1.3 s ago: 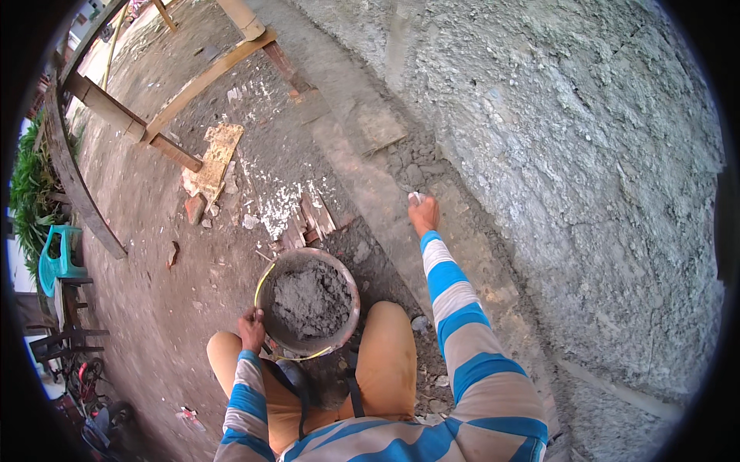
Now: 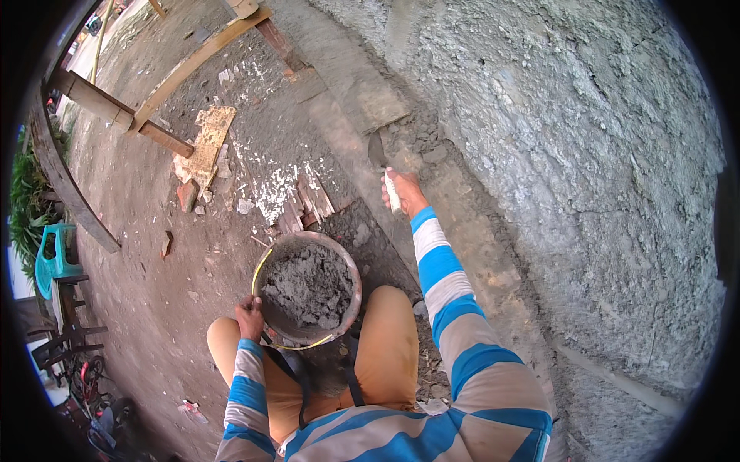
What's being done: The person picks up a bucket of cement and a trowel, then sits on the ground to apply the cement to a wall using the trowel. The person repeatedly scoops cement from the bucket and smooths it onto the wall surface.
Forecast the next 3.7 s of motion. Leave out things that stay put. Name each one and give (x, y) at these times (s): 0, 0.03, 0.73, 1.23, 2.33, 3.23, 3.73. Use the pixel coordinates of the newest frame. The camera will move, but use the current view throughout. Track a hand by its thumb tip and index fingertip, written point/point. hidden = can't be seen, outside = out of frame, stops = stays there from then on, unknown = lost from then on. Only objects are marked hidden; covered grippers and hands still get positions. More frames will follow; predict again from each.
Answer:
metal trowel with white handle: (382, 164) (381, 162) (379, 152) (406, 159) (436, 151) (437, 174) (350, 258)
right hand: (388, 169)/(383, 180) (388, 166)/(382, 177) (388, 158)/(372, 166) (413, 165)/(398, 173) (439, 159)/(453, 165) (442, 189)/(459, 189) (366, 275)/(371, 261)

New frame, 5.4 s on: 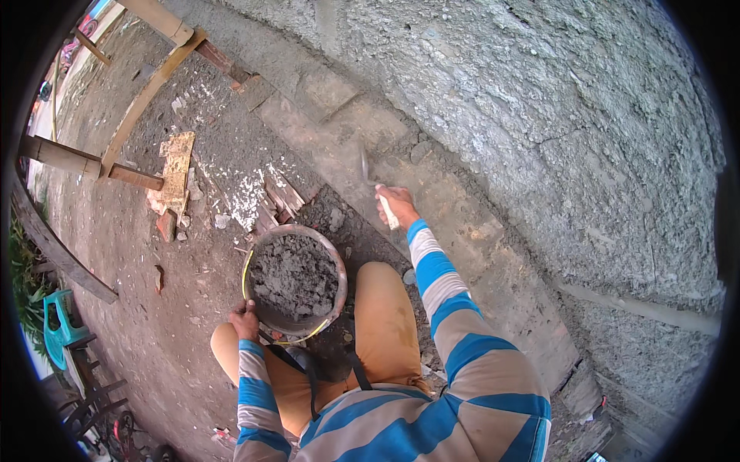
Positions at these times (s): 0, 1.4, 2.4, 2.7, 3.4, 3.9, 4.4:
round cement bucket with yellow handle: (294, 283) (293, 287) (295, 288) (298, 285) (302, 276) (292, 282) (277, 294)
metal trowel with white handle: (371, 180) (419, 184) (429, 159) (424, 163) (324, 257) (322, 286) (299, 267)
right hand: (382, 187)/(383, 198) (429, 194)/(439, 193) (433, 169)/(443, 169) (430, 180)/(440, 181) (350, 278)/(346, 260) (359, 311)/(357, 300) (308, 292)/(313, 290)

